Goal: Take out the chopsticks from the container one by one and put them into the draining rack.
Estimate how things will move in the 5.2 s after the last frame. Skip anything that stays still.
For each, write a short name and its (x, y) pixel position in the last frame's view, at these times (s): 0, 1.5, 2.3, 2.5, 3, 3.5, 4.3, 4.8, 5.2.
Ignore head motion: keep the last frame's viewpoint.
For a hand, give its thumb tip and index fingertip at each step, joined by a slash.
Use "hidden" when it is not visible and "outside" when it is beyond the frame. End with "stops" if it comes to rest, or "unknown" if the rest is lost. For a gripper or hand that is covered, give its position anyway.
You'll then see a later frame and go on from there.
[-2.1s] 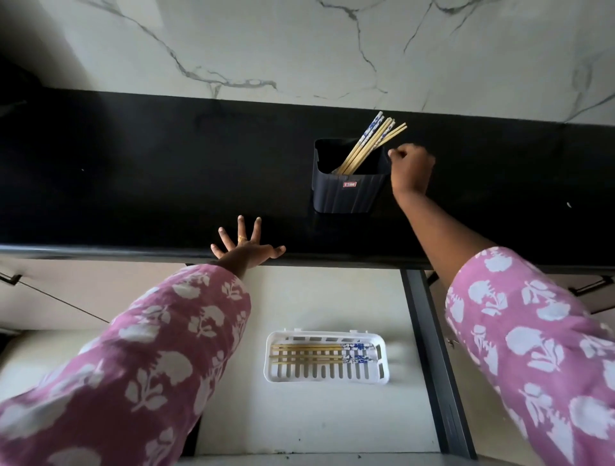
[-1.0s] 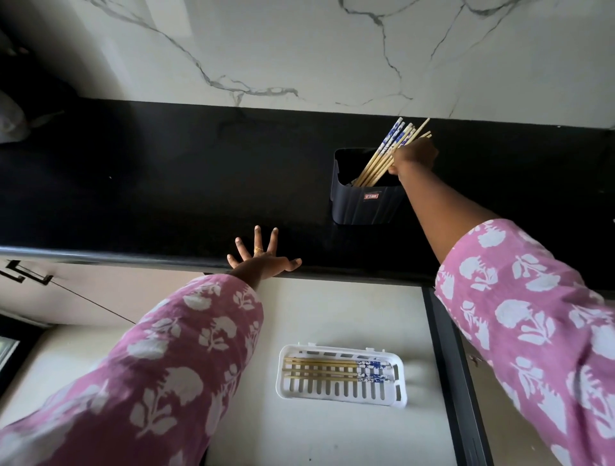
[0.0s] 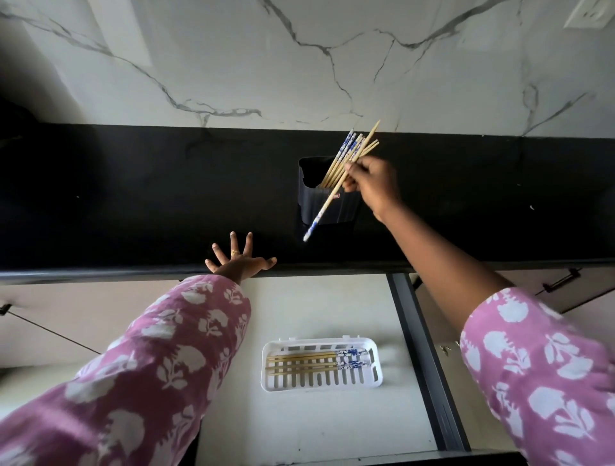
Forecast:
wooden chopstick with blue-white end: (341, 182) (321, 362) (322, 384) (322, 384) (322, 384) (322, 384) (322, 384) hidden hidden
wooden chopstick with blue-white end: hidden hidden hidden hidden hidden (346, 161) (346, 188) (333, 210) (330, 246)
left hand: (277, 258)/(251, 238) (275, 258)/(251, 235) (276, 257)/(251, 237) (276, 255)/(252, 237) (276, 255)/(251, 237) (275, 256)/(251, 237) (316, 183)/(307, 166) (325, 166)/(338, 172) (319, 192)/(324, 200)
right hand: (348, 166)/(345, 175) (315, 356)/(308, 356) (345, 216)/(348, 230) (356, 168)/(357, 174) (345, 155)/(346, 156) (343, 169)/(345, 167) (357, 187)/(358, 190) (342, 206)/(343, 228) (317, 247)/(321, 246)

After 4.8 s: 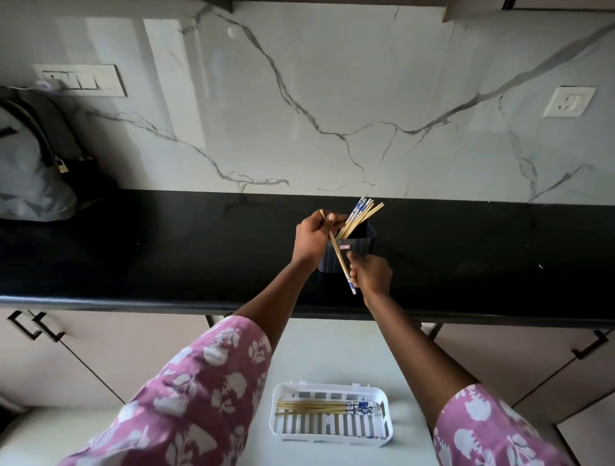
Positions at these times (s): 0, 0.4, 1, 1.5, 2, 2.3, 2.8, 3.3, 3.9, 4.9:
wooden chopstick with blue-white end: (338, 253) (336, 284) (330, 394) (329, 423) stops
wooden chopstick with blue-white end: hidden hidden hidden hidden hidden hidden hidden (358, 224) (369, 214) (333, 288)
left hand: (331, 218)/(341, 223) (327, 239)/(332, 245) (299, 296)/(282, 281) (304, 299)/(286, 278) (304, 297)/(287, 278) (304, 292)/(288, 279) (304, 295)/(287, 279) stops
right hand: (347, 252)/(347, 269) (326, 285)/(330, 285) (329, 396)/(327, 403) (322, 412)/(330, 425) (335, 385)/(330, 391) (344, 326)/(341, 327) (369, 218)/(370, 219) (355, 225)/(357, 228) (368, 214)/(373, 213) (334, 281)/(332, 280)

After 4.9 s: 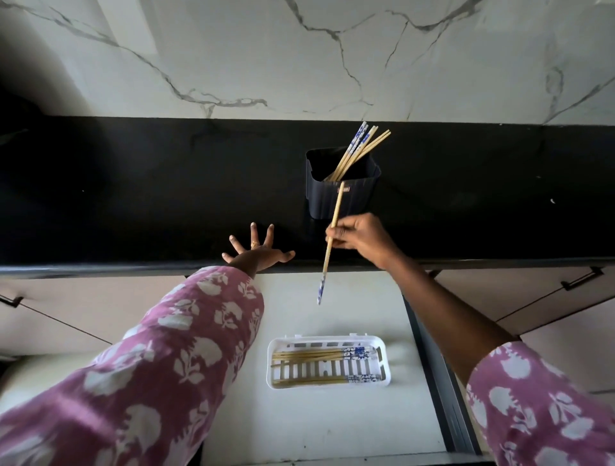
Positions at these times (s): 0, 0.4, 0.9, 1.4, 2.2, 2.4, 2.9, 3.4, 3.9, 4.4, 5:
wooden chopstick with blue-white end: (331, 242) (326, 347) (325, 371) (325, 374) (325, 374) (325, 374) (325, 374) (325, 374) hidden hidden hidden
wooden chopstick with blue-white end: hidden hidden hidden hidden hidden (356, 156) (356, 149) (393, 117) (337, 219) (328, 350) (327, 371)
right hand: (332, 235)/(329, 233) (313, 340)/(311, 347) (303, 362)/(308, 361) (326, 332)/(326, 327) (353, 156)/(355, 155) (350, 160)/(355, 160) (354, 154)/(355, 155) (390, 115)/(391, 115) (338, 222)/(336, 218) (330, 351)/(330, 352) (320, 361)/(316, 363)

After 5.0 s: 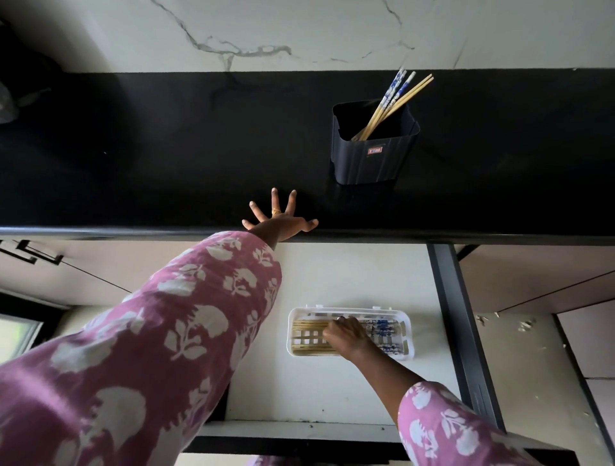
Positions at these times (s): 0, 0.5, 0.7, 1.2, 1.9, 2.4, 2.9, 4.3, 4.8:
wooden chopstick with blue-white end: hidden hidden hidden (379, 106) (392, 100) (429, 84) (395, 139) (349, 318) (343, 335)
left hand: (319, 222)/(295, 195) (319, 218)/(296, 196) (318, 219)/(296, 196) (319, 220)/(295, 197) (318, 220)/(294, 193) (320, 180)/(300, 170) (379, 92)/(392, 77) (310, 220)/(291, 198) (312, 222)/(292, 196)
right hand: (341, 333)/(337, 334) (367, 258)/(372, 269) (390, 198)/(392, 211) (386, 101)/(395, 95) (399, 102)/(402, 98) (447, 79)/(448, 83) (406, 157)/(406, 163) (345, 318)/(341, 321) (333, 327)/(335, 330)

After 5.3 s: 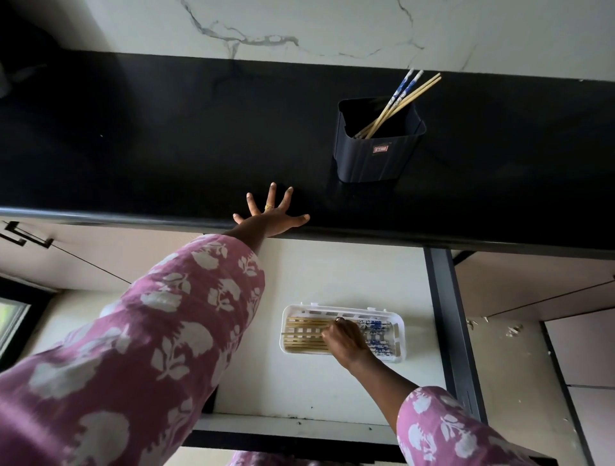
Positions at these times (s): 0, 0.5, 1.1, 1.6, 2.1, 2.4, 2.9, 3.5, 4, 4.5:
wooden chopstick with blue-white end: (389, 105) (389, 105) (389, 105) (389, 105) (387, 105) (389, 107) (433, 71) (373, 184) (340, 325) (341, 335)
right hand: (333, 333)/(331, 335) (339, 336)/(333, 337) (360, 305)/(354, 308) (405, 139)/(400, 142) (391, 112)/(381, 120) (385, 113)/(381, 120) (436, 76)/(425, 81) (389, 197)/(384, 190) (352, 324)/(348, 327) (346, 328)/(344, 330)

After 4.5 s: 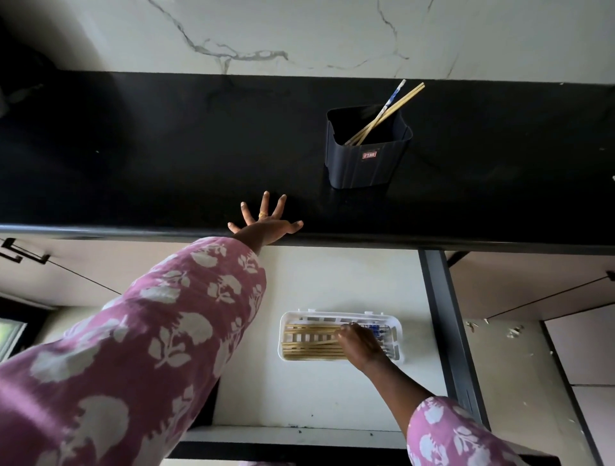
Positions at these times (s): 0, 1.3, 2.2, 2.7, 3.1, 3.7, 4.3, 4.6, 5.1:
wooden chopstick with blue-white end: (381, 114) (378, 114) (408, 84) (427, 139) (400, 174) (351, 226) (331, 335) (335, 334) (337, 334)
left hand: (304, 224)/(285, 199) (304, 221)/(285, 198) (303, 222)/(283, 196) (346, 169)/(338, 172) (360, 135)/(370, 134) (317, 174)/(318, 182) (309, 219)/(278, 197) stops
right hand: (343, 333)/(342, 335) (373, 109)/(385, 110) (409, 77)/(419, 78) (436, 132)/(437, 140) (410, 175)/(403, 185) (361, 233)/(361, 233) (343, 340)/(345, 349) (336, 333)/(336, 343) (346, 373)/(344, 364)

